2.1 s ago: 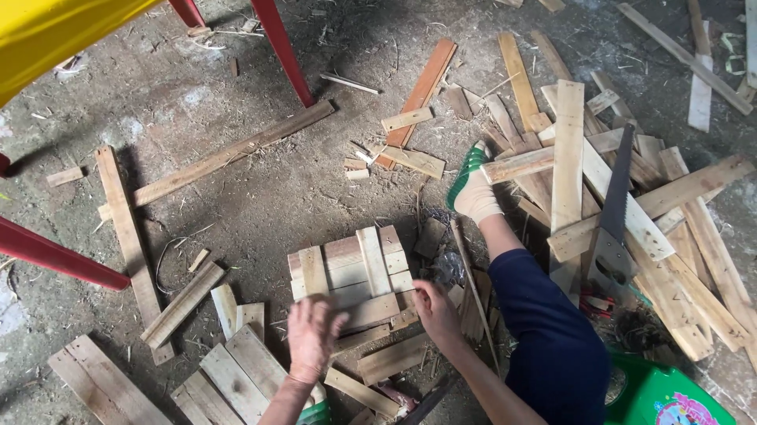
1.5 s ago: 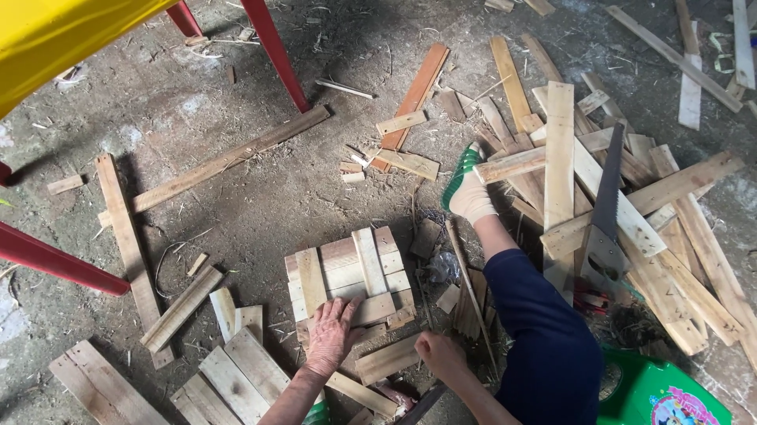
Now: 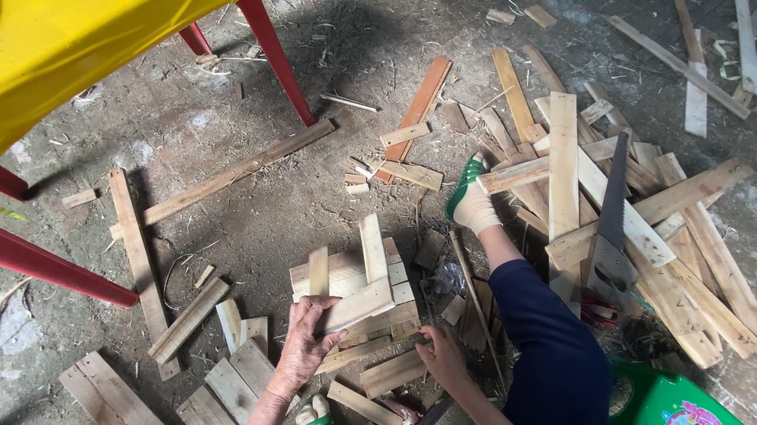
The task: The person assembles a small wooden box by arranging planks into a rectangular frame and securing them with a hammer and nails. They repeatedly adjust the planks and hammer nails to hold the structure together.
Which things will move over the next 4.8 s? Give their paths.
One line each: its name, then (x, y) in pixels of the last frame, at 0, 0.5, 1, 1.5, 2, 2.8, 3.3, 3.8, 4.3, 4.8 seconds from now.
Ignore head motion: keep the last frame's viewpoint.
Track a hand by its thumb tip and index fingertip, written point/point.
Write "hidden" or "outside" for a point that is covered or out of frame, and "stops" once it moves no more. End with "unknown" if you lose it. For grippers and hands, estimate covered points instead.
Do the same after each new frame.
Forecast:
U-shaped wooden frame: (357, 303) (360, 314) (361, 326) (351, 326) stops
short wooden plank: (393, 373) (391, 372) (390, 370) (390, 373) (343, 275) (333, 264) (336, 263) (339, 259) stops
left hand: (348, 336)/(340, 300) (347, 344)/(340, 309) (346, 353)/(344, 319) (290, 342)/(291, 344) (308, 284)/(306, 276) (297, 281)/(291, 270) (297, 277)/(295, 271) (334, 286)/(316, 258) (326, 288)/(315, 255) (324, 289)/(317, 254)
right hand: (419, 348)/(421, 330) (419, 374)/(414, 354) (422, 373)/(414, 343) (417, 370)/(415, 366) (376, 264)/(378, 254) (375, 252)/(369, 240) (377, 252)/(371, 240) (362, 278)/(376, 238) stops

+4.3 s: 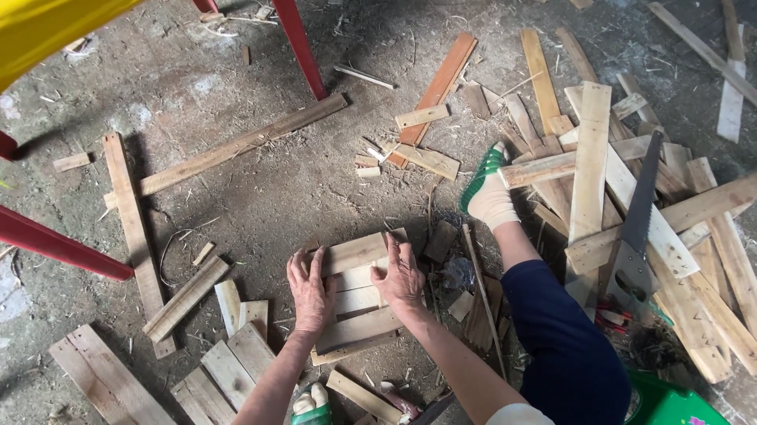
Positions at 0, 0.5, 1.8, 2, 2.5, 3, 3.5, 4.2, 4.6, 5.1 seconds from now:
left hand: (332, 282)/(323, 248) (331, 284)/(325, 247) (330, 303)/(301, 274) (328, 302)/(301, 275) (320, 296)/(298, 268) (319, 293)/(303, 266) (323, 270)/(317, 250) (338, 282)/(334, 245) stops
right hand: (373, 273)/(388, 234) (371, 275)/(386, 237) (383, 268)/(374, 238) (385, 266)/(373, 236) (393, 267)/(394, 241) (389, 264)/(393, 238) (379, 268)/(384, 235) (387, 272)/(387, 235) stops

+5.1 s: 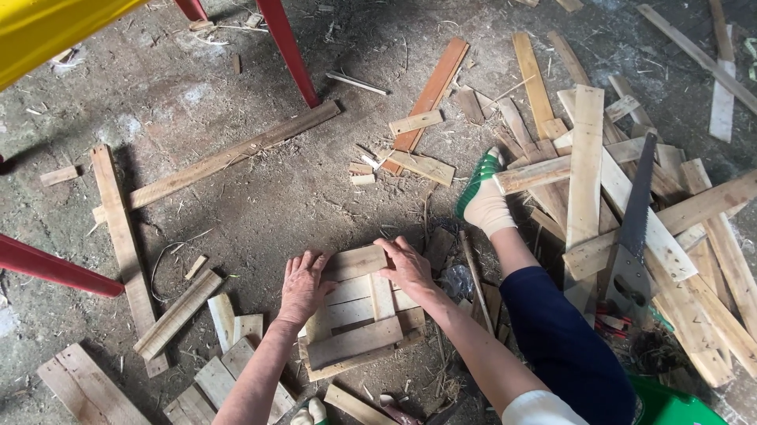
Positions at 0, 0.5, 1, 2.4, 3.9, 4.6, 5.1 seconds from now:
left hand: (335, 290)/(331, 254) (333, 289)/(332, 253) (376, 359)/(352, 310) (305, 352)/(285, 333) (315, 288)/(308, 260) (316, 289)/(310, 253) (318, 287)/(314, 249)
right hand: (382, 276)/(378, 244) (382, 277)/(377, 243) (374, 259)/(377, 233) (373, 276)/(367, 235) (397, 347)/(391, 312) (396, 349)/(390, 312) (397, 345)/(396, 302)

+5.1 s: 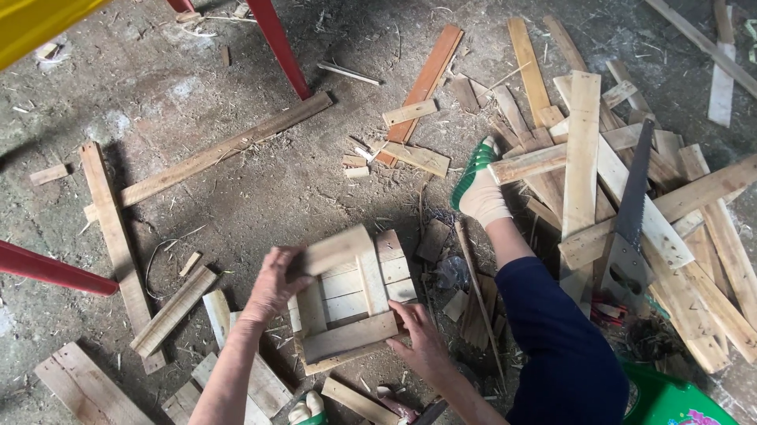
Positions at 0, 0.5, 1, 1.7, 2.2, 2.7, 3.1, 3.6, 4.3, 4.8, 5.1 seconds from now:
U-shaped wooden frame: (349, 334) (349, 336) (355, 330) (352, 320) (353, 301) (358, 295) (361, 289) stops
short wooden plank: (330, 251) (250, 290) (253, 303) stops
claw hammer: (431, 414) (431, 414) (431, 414) outside (439, 421) (486, 401) (497, 352) (468, 333) (441, 316) (430, 319) (506, 359)
left hand: (311, 285)/(306, 247) (254, 320)/(225, 307) (322, 303)/(296, 292) (318, 288)/(315, 284) (317, 300)/(316, 291) (328, 310)/(329, 295) (332, 305)/(333, 292) (336, 303)/(342, 294) stops
right hand: (391, 342)/(391, 299) (397, 331)/(395, 307) (427, 412)/(438, 404) (432, 399)/(426, 404) (438, 399)/(430, 405) (487, 385)/(478, 372) (478, 372)/(497, 319) (460, 330)/(454, 302) (442, 305)/(430, 289) (435, 308)/(434, 287) (484, 311)/(469, 301)

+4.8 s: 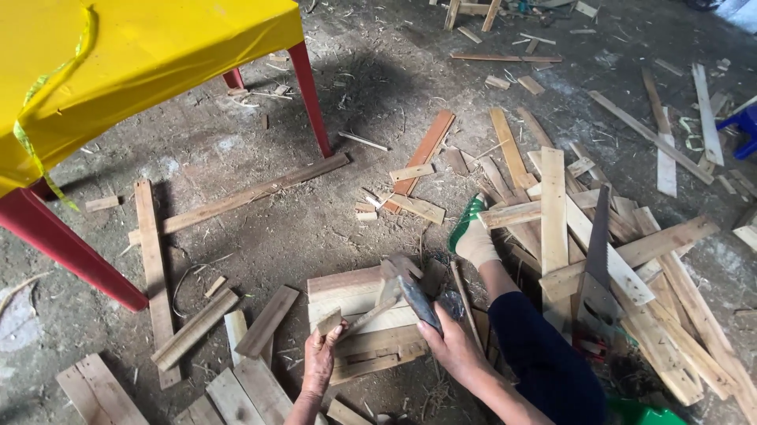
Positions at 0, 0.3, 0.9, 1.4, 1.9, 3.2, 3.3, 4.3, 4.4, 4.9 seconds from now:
U-shaped wooden frame: (362, 315) (359, 318) (361, 317) (359, 319) (360, 322) (370, 317) (373, 318) (360, 316) (364, 321) (369, 339)
claw hammer: (418, 301) (458, 278) (451, 282) (420, 333) (405, 328) (439, 289) (428, 292) (495, 307) (490, 333) (462, 354)
left hand: (340, 329)/(345, 323) (337, 330)/(341, 324) (338, 328)/(344, 324) (337, 327)/(344, 325) (339, 329)/(346, 326) (345, 327)/(352, 322) (348, 327)/(355, 324) (326, 312)/(335, 306) (329, 308)/(335, 303) (334, 313)/(325, 301)
right hand: (424, 324)/(423, 311) (458, 307)/(447, 301) (446, 312)/(437, 305) (427, 361)/(424, 361) (410, 356)/(412, 359) (444, 324)/(443, 307) (432, 323)/(430, 311) (475, 346)/(474, 348) (474, 370)/(474, 375) (455, 373)/(459, 362)

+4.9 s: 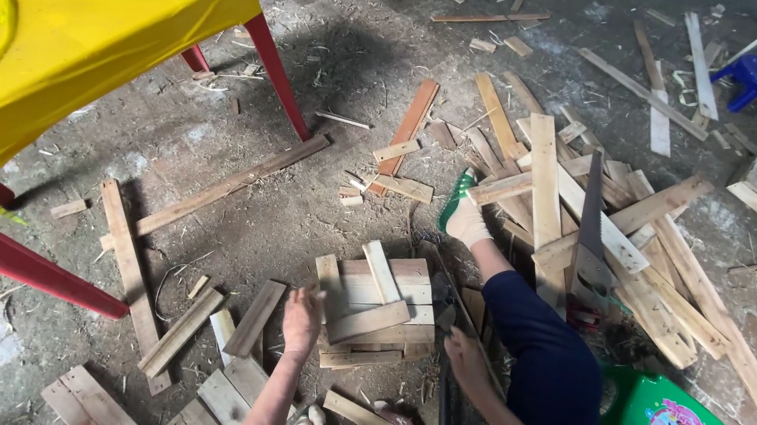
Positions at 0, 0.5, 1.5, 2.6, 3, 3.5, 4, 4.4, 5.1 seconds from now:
U-shaped wooden frame: (365, 319) (365, 319) (341, 331) (343, 337) (345, 338) (341, 339) (344, 340) stops
short wooden plank: (255, 319) (255, 319) (255, 319) (255, 319) (255, 319) (247, 314) (246, 314) (285, 283) (333, 278)
claw hammer: (446, 342) (405, 326) stops
slatted wooden panel: (368, 297) (346, 294) (337, 301) stops
left hand: (322, 295)/(312, 283) (310, 327)/(300, 330) (305, 319)/(294, 330) (319, 307)/(300, 279) (284, 311)/(262, 291) (251, 346)/(240, 319) (251, 332)/(229, 317) (268, 317)/(259, 287) (296, 305)/(280, 281)
right hand: (448, 343)/(453, 331) (409, 309)/(414, 301) (373, 340)/(371, 309) (356, 292)/(365, 259) (390, 287)/(388, 271) (372, 351)/(363, 313) (381, 342)/(366, 317) (386, 344)/(368, 316) (375, 279)/(375, 258)

